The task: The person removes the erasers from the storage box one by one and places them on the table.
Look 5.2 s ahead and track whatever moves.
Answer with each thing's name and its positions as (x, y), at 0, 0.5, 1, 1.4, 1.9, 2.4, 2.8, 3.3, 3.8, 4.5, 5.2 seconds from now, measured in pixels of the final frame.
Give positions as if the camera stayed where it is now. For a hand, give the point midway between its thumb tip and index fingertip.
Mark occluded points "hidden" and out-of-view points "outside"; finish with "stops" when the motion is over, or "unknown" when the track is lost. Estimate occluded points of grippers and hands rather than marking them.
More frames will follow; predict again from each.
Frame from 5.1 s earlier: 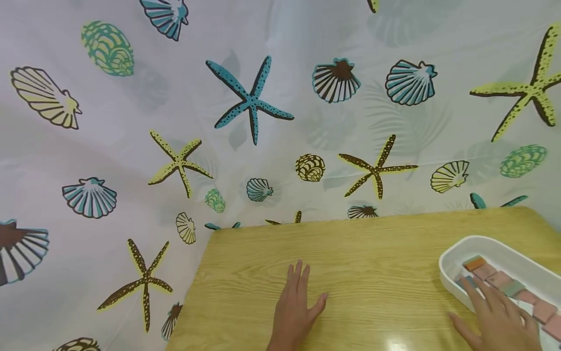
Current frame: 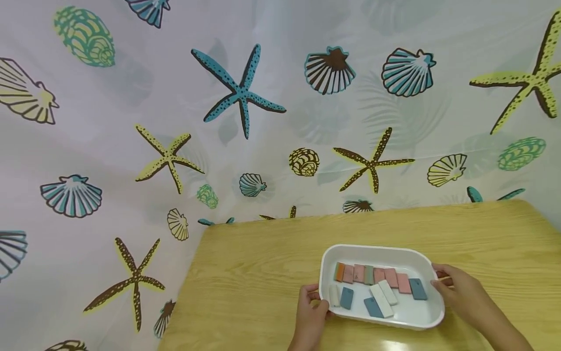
white plastic storage box: (381, 286) (368, 279) (364, 270) (361, 262) stops
white rectangular eraser: (388, 292) (388, 292) (388, 292) (388, 292) (388, 292) (388, 292) (388, 292) (388, 292) (388, 292) (362, 269) (363, 270)
left hand: (324, 288) (315, 284) (312, 276) (311, 270) (312, 268) (310, 267) (306, 252) (309, 243) stops
right hand: (426, 268) (411, 260) (404, 251) (399, 244) (398, 241) (399, 242) (383, 247) (367, 261) (364, 262) (358, 260) (358, 262)

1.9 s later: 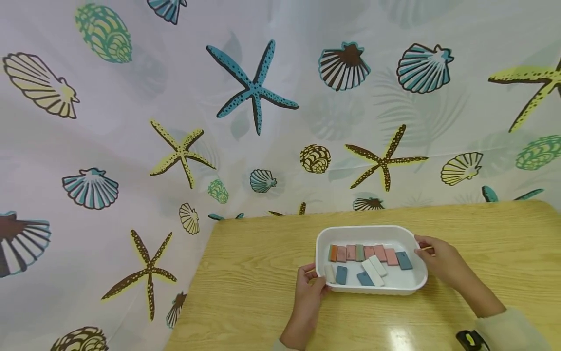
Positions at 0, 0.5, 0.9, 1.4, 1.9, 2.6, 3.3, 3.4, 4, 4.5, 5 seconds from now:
white rectangular eraser: (378, 265) (378, 265) (378, 265) (378, 265) (378, 265) (372, 262) (371, 261) (371, 260) (366, 257) (383, 254) (415, 252)
left hand: (321, 265) (320, 264) (315, 249) (318, 240) stops
right hand: (410, 240) (410, 241) (395, 246) (377, 259) (374, 261) (368, 258) (368, 260) (368, 259) (363, 251) (380, 247) (406, 245)

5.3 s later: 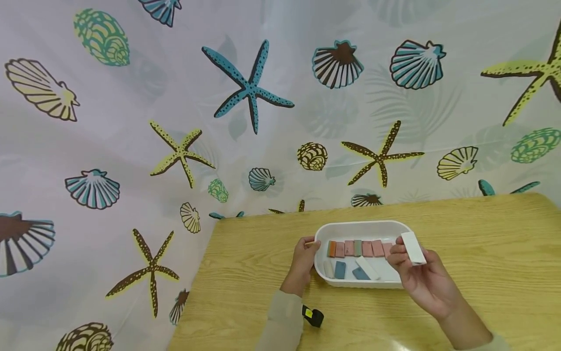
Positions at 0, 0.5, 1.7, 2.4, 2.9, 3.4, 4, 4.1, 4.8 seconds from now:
white rectangular eraser: (413, 248) (413, 269) (410, 313) (410, 313) (408, 318) (413, 320) stops
right hand: (406, 241) (407, 258) (406, 305) (405, 309) (402, 313) (394, 276) (391, 253) stops

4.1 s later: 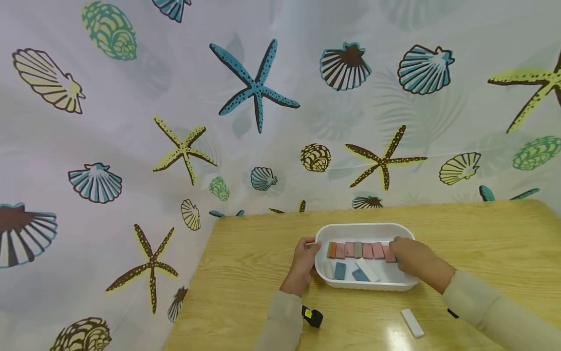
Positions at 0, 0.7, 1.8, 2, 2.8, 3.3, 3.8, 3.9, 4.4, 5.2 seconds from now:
blue rectangular eraser: hidden hidden (381, 252) (393, 244) (440, 262) (407, 283) (393, 318) (393, 317) (391, 327) (387, 323)
right hand: (392, 255) (391, 259) (379, 244) (390, 237) (433, 253) (403, 270) (385, 309) (385, 312) (380, 318) (377, 316)

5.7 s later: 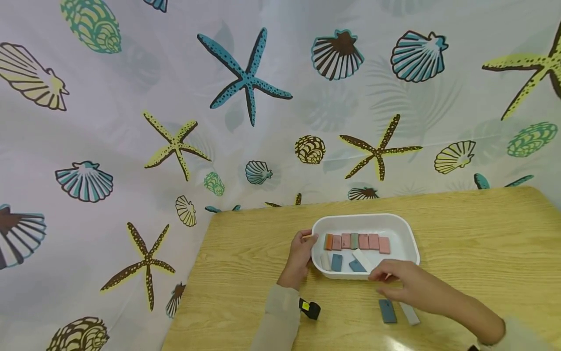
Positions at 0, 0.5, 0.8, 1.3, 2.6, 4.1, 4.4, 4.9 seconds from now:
pink rectangular eraser: (385, 245) (385, 245) (382, 248) hidden (371, 247) (378, 279) (353, 301) (353, 310)
right hand: (369, 280) (373, 246) (377, 245) (377, 242) (367, 245) (372, 270) (352, 289) (346, 304)

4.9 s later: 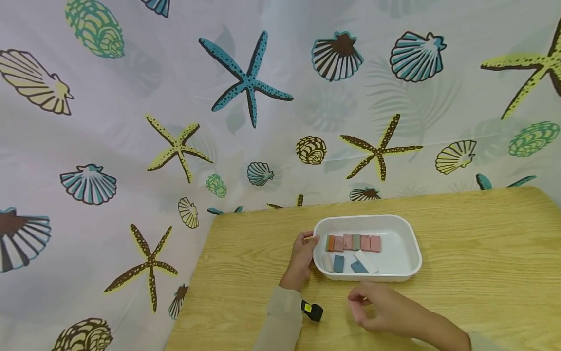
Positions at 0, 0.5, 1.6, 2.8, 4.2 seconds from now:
long white rectangular eraser: (366, 262) (366, 262) (366, 262) (360, 257) (358, 251)
right hand: (351, 303) (353, 298) (360, 257) (362, 255) (357, 248)

